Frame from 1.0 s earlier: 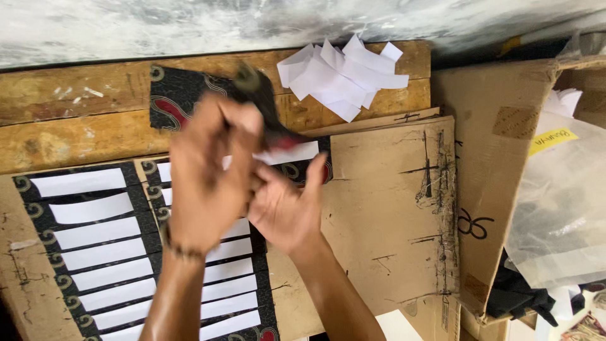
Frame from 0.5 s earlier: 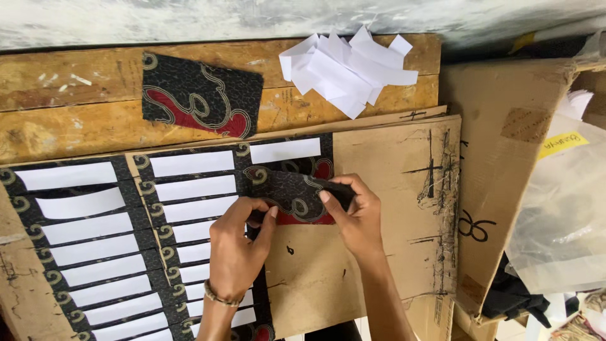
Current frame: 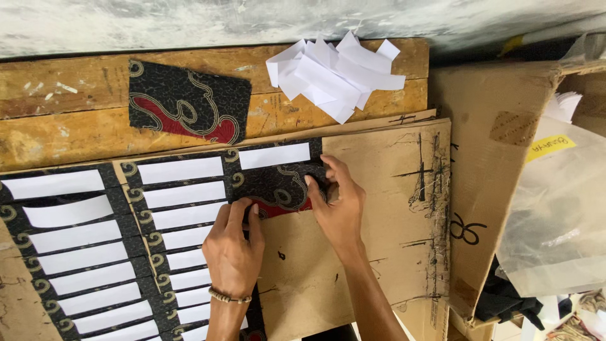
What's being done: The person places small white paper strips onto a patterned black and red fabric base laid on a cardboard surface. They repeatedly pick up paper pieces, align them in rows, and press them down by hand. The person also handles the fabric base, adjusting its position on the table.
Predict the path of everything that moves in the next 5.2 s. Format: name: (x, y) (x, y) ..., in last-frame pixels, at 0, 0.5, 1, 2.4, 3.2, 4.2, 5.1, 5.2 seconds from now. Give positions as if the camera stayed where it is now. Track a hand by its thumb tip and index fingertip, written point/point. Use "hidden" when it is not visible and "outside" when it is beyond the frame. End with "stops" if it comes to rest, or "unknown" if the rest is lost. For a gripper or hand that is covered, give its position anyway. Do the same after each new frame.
black and red patterned fabric piece: (189, 102) (189, 102) (189, 102) (189, 102) (189, 102) (206, 84) (188, 107) (214, 113)
white paper strip: hidden hidden (337, 71) (276, 177) stops
left hand: (251, 207)/(248, 201) (255, 201)/(236, 197) (281, 193)/(269, 186) (248, 184)/(239, 176) (221, 162)/(201, 156) (176, 89)/(165, 95) (176, 85)/(162, 97) (200, 113)/(190, 118)
right hand: (308, 178)/(322, 155) (316, 145)/(334, 120) (333, 95)/(333, 86) (303, 176)/(309, 164) (310, 175)/(318, 162) (316, 187)/(319, 177) (256, 172)/(209, 178) (275, 145)/(194, 153)

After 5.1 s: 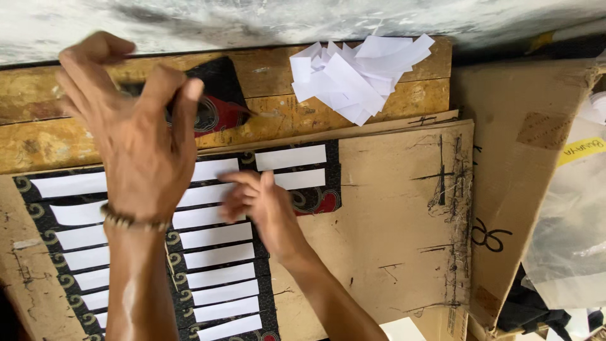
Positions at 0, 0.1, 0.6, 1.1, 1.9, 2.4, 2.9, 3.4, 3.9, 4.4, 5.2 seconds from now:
black and red patterned fabric piece: (208, 111) (234, 118) (308, 233) (298, 211) stops
black and red patterned fabric piece: (212, 76) (212, 76) (212, 76) (212, 76) (212, 76) (212, 76) (212, 76) (212, 76) (212, 76) (212, 76) (172, 80)
white paper strip: (352, 83) (352, 83) (352, 83) (352, 83) (352, 83) (359, 76) (304, 231) (293, 203) (293, 197) stops
left hand: (195, 87)/(181, 99) (219, 116)/(209, 121) (285, 249)/(277, 247) (265, 222)/(253, 206) (263, 217)/(243, 216) (289, 207)/(271, 201) (303, 232)/(291, 218) (269, 212)/(257, 208) (270, 202)/(262, 205) (241, 185)/(222, 188) (146, 88)/(139, 94)
right hand: (273, 174)/(225, 179) (292, 147)/(211, 155) (320, 236)/(322, 196) (327, 205)/(338, 176) (348, 181)/(364, 163) (355, 95)/(369, 84) (332, 223)/(322, 215) (319, 203)/(322, 190) (318, 196)/(326, 180) (324, 195)/(333, 180) (336, 206)/(339, 194)

